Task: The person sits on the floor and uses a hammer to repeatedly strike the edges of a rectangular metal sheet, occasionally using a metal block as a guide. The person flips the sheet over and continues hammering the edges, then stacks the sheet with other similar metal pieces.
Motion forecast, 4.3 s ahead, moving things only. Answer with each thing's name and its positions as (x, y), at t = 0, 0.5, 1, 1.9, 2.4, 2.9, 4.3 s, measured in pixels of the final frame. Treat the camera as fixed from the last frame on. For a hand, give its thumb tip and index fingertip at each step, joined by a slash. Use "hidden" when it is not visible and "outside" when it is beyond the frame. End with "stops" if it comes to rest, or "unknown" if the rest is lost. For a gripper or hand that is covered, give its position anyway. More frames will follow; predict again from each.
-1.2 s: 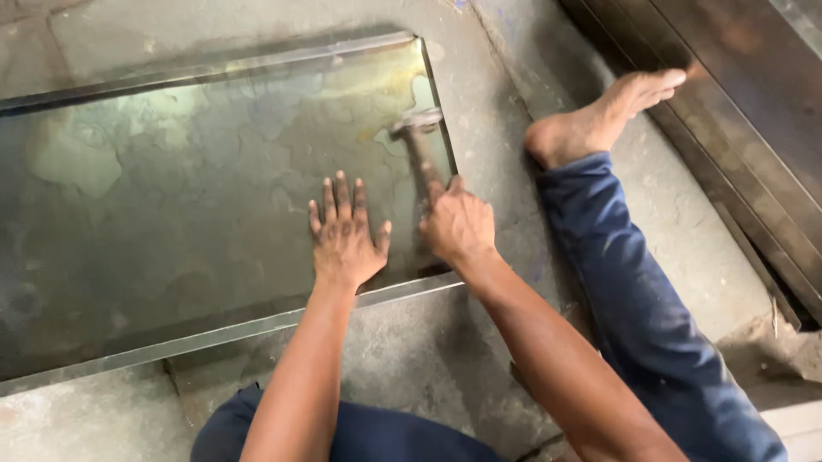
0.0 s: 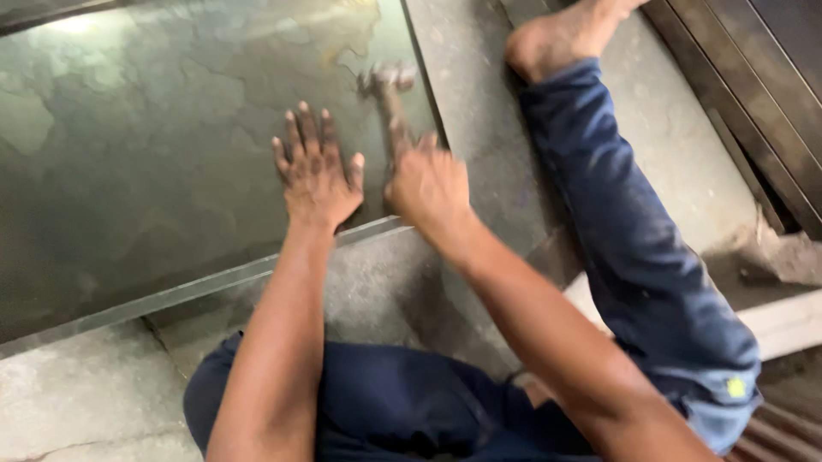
rectangular metal sheet with folded edges: (167, 141) (160, 124) (166, 122) (171, 131) (95, 159) (131, 175) (110, 240)
wooden-handled hammer: (398, 132) (440, 241) (456, 247) (463, 256) (503, 225) (557, 226) (481, 228)
left hand: (358, 160)/(323, 115) (343, 154)/(312, 108) (343, 152)/(312, 107) (346, 150)/(314, 105) (406, 199)/(381, 211) (377, 250)/(336, 254) (403, 315)/(390, 296)
right hand: (405, 177)/(407, 116) (448, 288)/(448, 240) (465, 294)/(467, 253) (472, 302)/(474, 258) (507, 279)/(514, 237) (543, 269)/(560, 226) (464, 241)/(468, 200)

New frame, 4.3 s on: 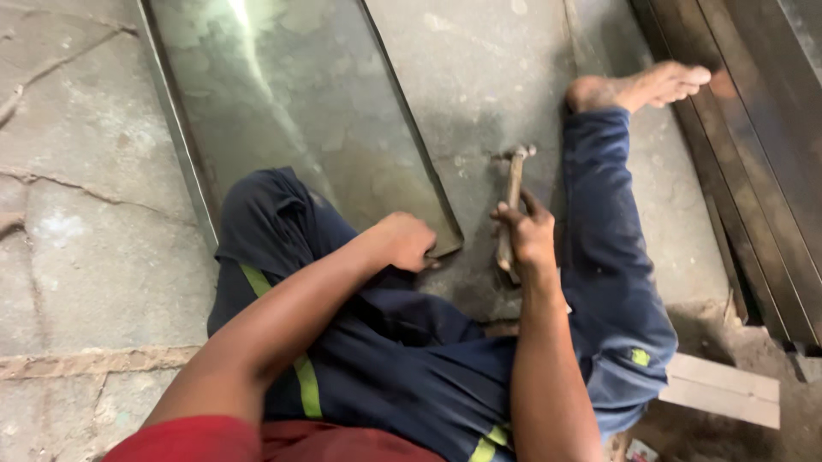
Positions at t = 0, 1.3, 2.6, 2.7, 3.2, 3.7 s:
rectangular metal sheet with folded edges: (283, 90) (334, 98) (274, 88) (253, 79) (308, 94) (308, 103)
wooden-handled hammer: (512, 203) (435, 183) (468, 204) (482, 197) (517, 198) (437, 219)
left hand: (426, 252)/(420, 239) (315, 200)/(315, 176) (265, 194)/(248, 165) (237, 191)/(214, 163) (328, 229)/(323, 174) (363, 196)/(343, 145)
right hand: (497, 202)/(509, 183) (443, 222)/(442, 182) (466, 238)/(474, 205) (483, 231)/(494, 197) (503, 230)/(526, 191) (445, 263)/(436, 210)

